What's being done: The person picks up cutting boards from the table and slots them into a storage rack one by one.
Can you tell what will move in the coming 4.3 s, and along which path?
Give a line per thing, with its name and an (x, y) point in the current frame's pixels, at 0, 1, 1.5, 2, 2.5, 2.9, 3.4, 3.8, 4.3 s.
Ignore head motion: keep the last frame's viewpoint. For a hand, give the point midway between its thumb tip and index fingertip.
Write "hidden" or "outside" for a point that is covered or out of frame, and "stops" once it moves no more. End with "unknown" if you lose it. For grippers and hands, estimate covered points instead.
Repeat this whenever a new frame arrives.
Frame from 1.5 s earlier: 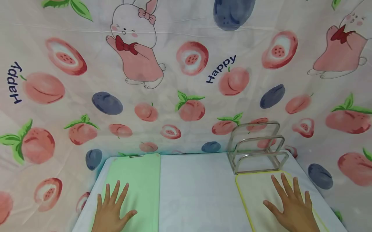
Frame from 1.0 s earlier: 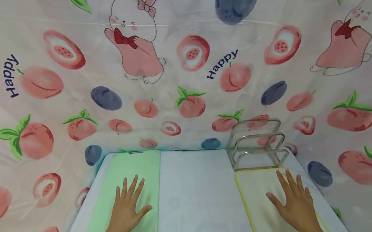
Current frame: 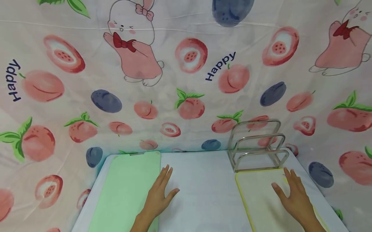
left hand: (177, 179) (209, 174) (218, 172) (228, 171) (236, 169) (244, 166) (251, 165) stops
right hand: (281, 175) (287, 166) (288, 162) (286, 158) (286, 157) (281, 156) (278, 156) stops

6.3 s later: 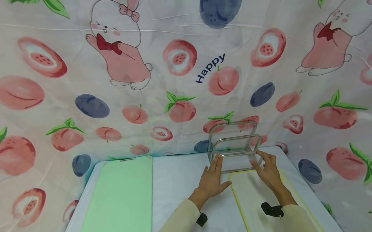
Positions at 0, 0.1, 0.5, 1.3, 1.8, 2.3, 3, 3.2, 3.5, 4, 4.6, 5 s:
metal wire rack: (234, 148) (234, 147) (231, 148) (225, 149) (222, 149) (218, 150) (214, 151) (213, 151) (210, 151) (207, 153) (202, 154) (199, 156)
left hand: (227, 168) (226, 168) (223, 168) (217, 167) (214, 168) (211, 169) (206, 170) (204, 170) (201, 171) (198, 172) (190, 173) (186, 174)
right hand: (255, 156) (254, 155) (250, 156) (244, 158) (242, 158) (238, 158) (233, 160) (232, 160) (229, 160) (226, 161) (220, 165) (217, 167)

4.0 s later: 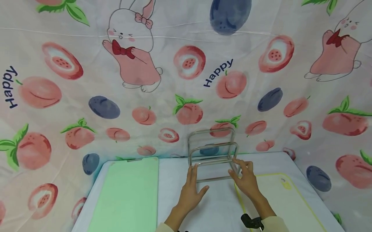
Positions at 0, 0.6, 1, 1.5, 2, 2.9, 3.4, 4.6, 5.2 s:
metal wire rack: (213, 155) (208, 156) (205, 158) (204, 160) (203, 161) (203, 163) (203, 164) stops
left hand: (203, 174) (196, 175) (192, 175) (192, 177) (191, 178) (188, 178) (187, 180) (189, 185) (189, 185)
right hand: (232, 164) (226, 168) (222, 170) (223, 171) (223, 173) (222, 176) (221, 179) stops

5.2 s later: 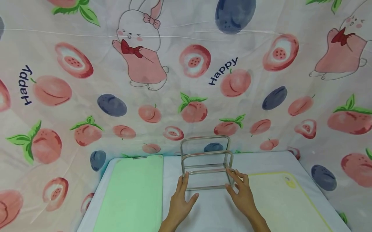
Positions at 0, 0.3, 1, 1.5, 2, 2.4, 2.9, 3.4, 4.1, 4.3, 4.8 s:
left hand: (193, 182) (192, 181) (182, 184) (158, 188) (134, 195) (116, 204) (106, 210) (101, 209) (103, 209) stops
right hand: (227, 177) (227, 178) (227, 181) (210, 187) (193, 192) (181, 204) (172, 212) (165, 217) (163, 215) (163, 213) (160, 210)

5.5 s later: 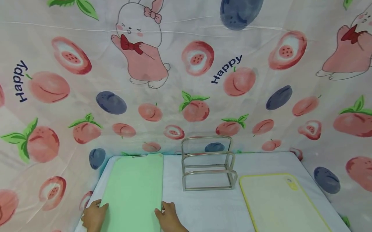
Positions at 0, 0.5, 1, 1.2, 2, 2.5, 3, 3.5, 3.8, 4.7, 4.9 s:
green cutting board: (133, 196) (133, 195) (133, 196) (133, 195) (132, 195) (131, 189) (131, 184) (129, 177) (130, 175) (126, 169) (124, 168)
left hand: (105, 203) (109, 199) (108, 198) (108, 199) (102, 202) (100, 197) (100, 192) (99, 184) (100, 182) (98, 180) (96, 179)
right hand: (159, 205) (158, 200) (159, 201) (158, 201) (159, 195) (161, 191) (164, 187) (164, 181) (165, 179) (166, 173) (166, 173)

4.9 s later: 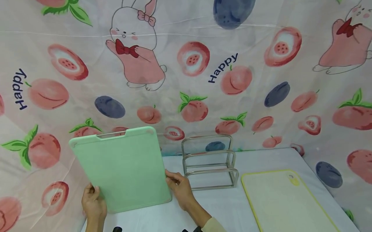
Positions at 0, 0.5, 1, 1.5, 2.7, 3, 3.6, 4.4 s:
green cutting board: (125, 171) (123, 172) (121, 176) (118, 181) (115, 175) (116, 170) (127, 156) (139, 150)
left hand: (98, 183) (95, 183) (94, 189) (94, 193) (93, 191) (96, 185) (106, 174) (116, 166)
right hand: (167, 174) (165, 175) (166, 178) (164, 179) (162, 171) (164, 166) (171, 153) (181, 148)

